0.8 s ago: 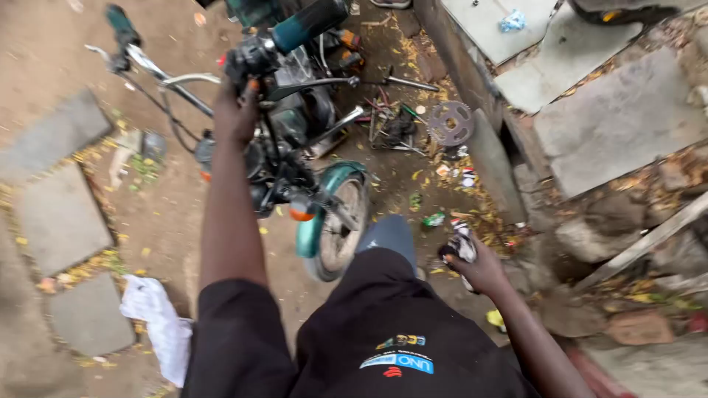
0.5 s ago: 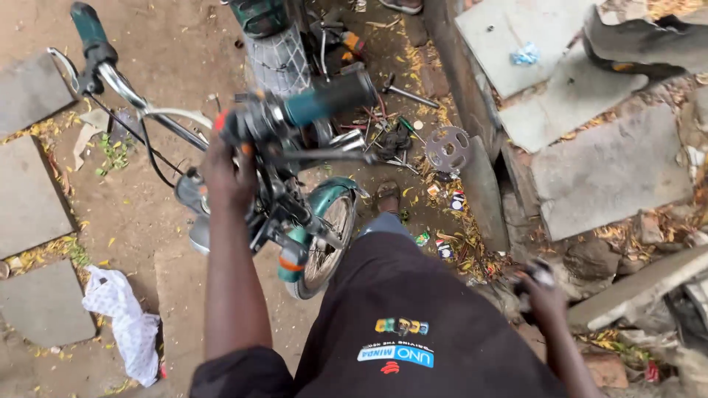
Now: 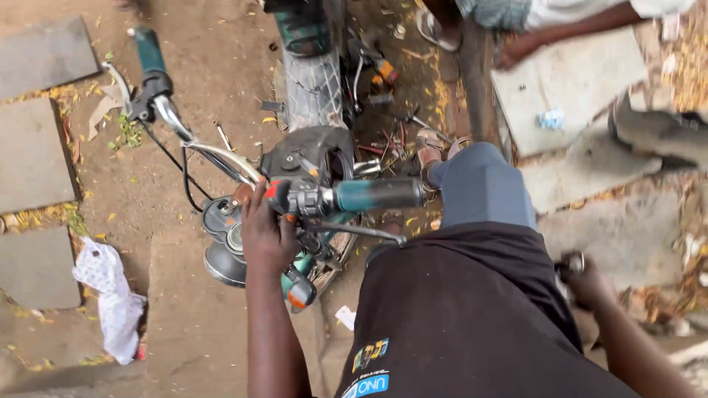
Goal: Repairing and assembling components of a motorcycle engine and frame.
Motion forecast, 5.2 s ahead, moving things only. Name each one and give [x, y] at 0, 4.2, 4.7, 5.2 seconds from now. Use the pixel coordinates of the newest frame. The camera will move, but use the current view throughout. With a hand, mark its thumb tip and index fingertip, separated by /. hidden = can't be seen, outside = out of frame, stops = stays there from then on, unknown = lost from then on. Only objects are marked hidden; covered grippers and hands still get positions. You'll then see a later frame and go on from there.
black and white checked rag: [569, 271] [444, 92] [480, 96] [504, 88]
right hand: [559, 273]/[580, 258] [437, 92]/[447, 89] [477, 98]/[484, 87] [492, 87]/[501, 88]

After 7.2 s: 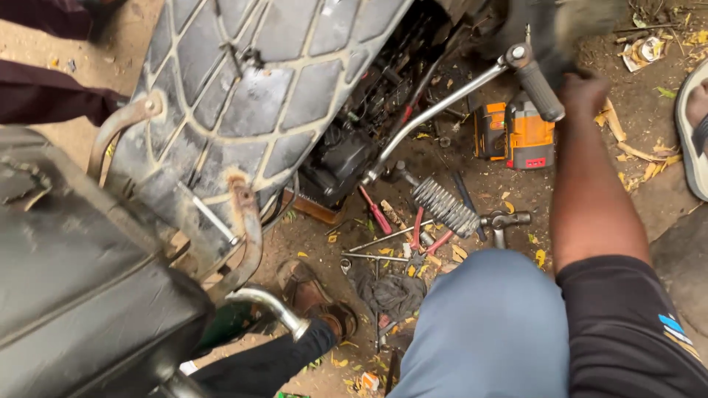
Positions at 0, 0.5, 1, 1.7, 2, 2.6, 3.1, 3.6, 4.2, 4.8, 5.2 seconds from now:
black and white checked rag: hidden outside outside [253, 190] [250, 184] [253, 186] hidden hidden outside outside outside
long dark engine side cover: [559, 28] [639, 6] [480, 69] [436, 108] [425, 106] [420, 160] hidden hidden [409, 362] stops
right hand: [570, 78]/[577, 70] outside [529, 87]/[529, 64] [479, 77]/[477, 66] [470, 75]/[476, 66] [428, 110]/[457, 68] [432, 134]/[450, 117] [443, 248]/[451, 239] [336, 172]/[338, 149] [557, 16]/outside [473, 83]/[468, 65]

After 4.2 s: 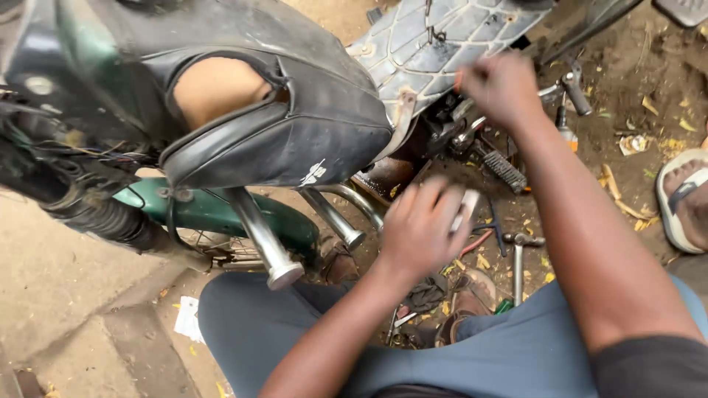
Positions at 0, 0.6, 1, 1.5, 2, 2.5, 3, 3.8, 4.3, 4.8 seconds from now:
black and white checked rag: [465, 210] [390, 271] [376, 237] hidden hidden hidden hidden hidden hidden hidden
long dark engine side cover: [498, 72] [498, 72] [498, 72] [492, 96] [487, 98] [479, 101] [473, 112] hidden hidden hidden
left hand: [465, 208]/[456, 190] [380, 289]/[379, 274] [367, 218]/[365, 207] [454, 126]/[453, 120] [459, 128]/[451, 117] [430, 141]/[436, 126] [457, 131]/[453, 126] [458, 131]/[455, 114] [459, 129]/[456, 113] [460, 132]/[455, 123]
right hand: [459, 95]/[460, 90] [548, 52]/[548, 47] [511, 100]/[509, 94] [492, 105]/[493, 97] [493, 102]/[494, 95] [492, 103]/[493, 97] [492, 105]/[494, 99] [492, 109]/[496, 110] [486, 111]/[492, 110] unknown

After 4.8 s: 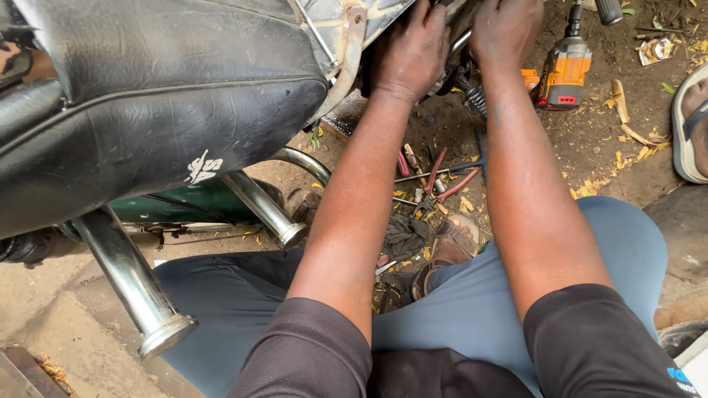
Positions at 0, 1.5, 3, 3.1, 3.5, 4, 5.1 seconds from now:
long dark engine side cover: hidden hidden [467, 19] outside [496, 5] [521, 21] [522, 31]
left hand: [447, 31]/[440, 17] [442, 43]/[437, 32] [450, 45]/[469, 16] [449, 49]/[462, 19] [458, 41]/[453, 23] [468, 51]/[462, 31] [468, 55]/[459, 34]

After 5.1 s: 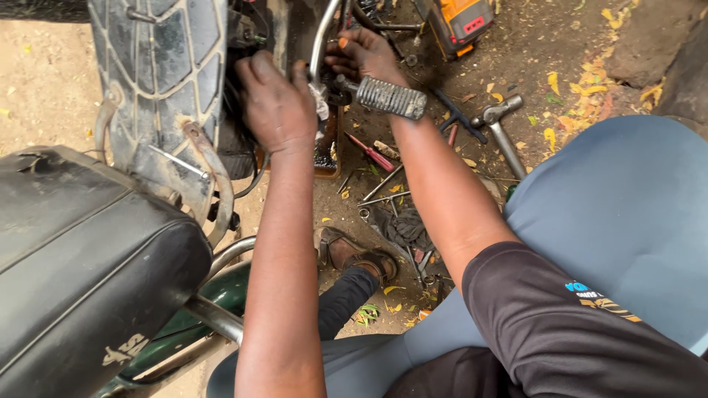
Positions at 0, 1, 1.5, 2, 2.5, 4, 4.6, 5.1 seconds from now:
black and white checked rag: [320, 105] [323, 113] [313, 104] [364, 379] outside [277, 258] [291, 256] [289, 263]
long dark engine side cover: [290, 28] [290, 28] outside outside stops
thick steel T-shaped socket wrench: [506, 144] [506, 144] [506, 144] [506, 144] [506, 144] [531, 73] [549, 53] [590, 57]
left hand: [296, 60]/[266, 57] [294, 59]/[258, 61] [285, 61]/[259, 64] [334, 344]/[327, 332] outside [208, 251]/[204, 229] [230, 223]/[218, 216] [205, 215]/[187, 195]
right hand: [343, 40]/[341, 40] [342, 72]/[340, 66] [370, 120]/[374, 113] [113, 88]/[110, 65] [270, 384]/[218, 390] [525, 106]/[542, 88] [588, 26]/[601, 0] [643, 260]/[611, 179]

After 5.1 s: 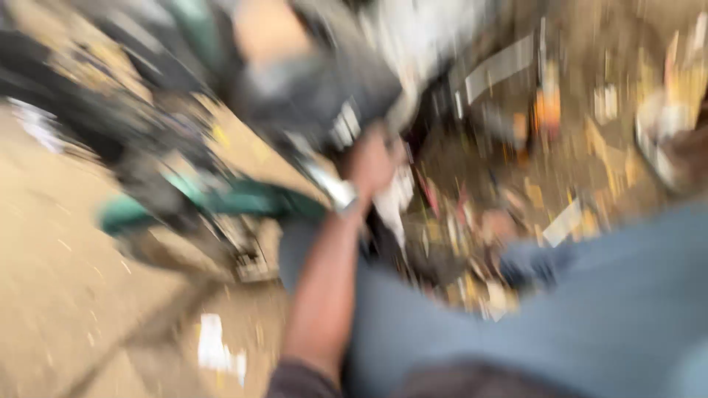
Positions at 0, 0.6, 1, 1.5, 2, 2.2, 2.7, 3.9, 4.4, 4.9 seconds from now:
black and white checked rag: [393, 199] [399, 235] [402, 220] [385, 214] [393, 207] [399, 205] [399, 203] hidden hidden [407, 214]
red-handled pliers: hidden hidden hidden [453, 237] [460, 256] stops
thin T-wrench with dark blue handle: [442, 236] [442, 236] [442, 236] [442, 236] [442, 240] [431, 240] [460, 246] [466, 215] stops
left hand: [395, 135]/[382, 125] [405, 188]/[397, 180] [400, 182]/[398, 175] [384, 178]/[382, 168] [384, 176]/[384, 166] [389, 167]/[384, 164] [397, 153]/[388, 153] unknown
right hand: [612, 230]/[599, 213] [417, 240]/[423, 238] [411, 292]/[414, 292] [446, 257]/[458, 242] [460, 234]/[457, 221] [455, 229]/[453, 222] [459, 222]/[465, 222] [508, 157]/[510, 141] [501, 159]/[500, 141] [603, 124]/[603, 126]

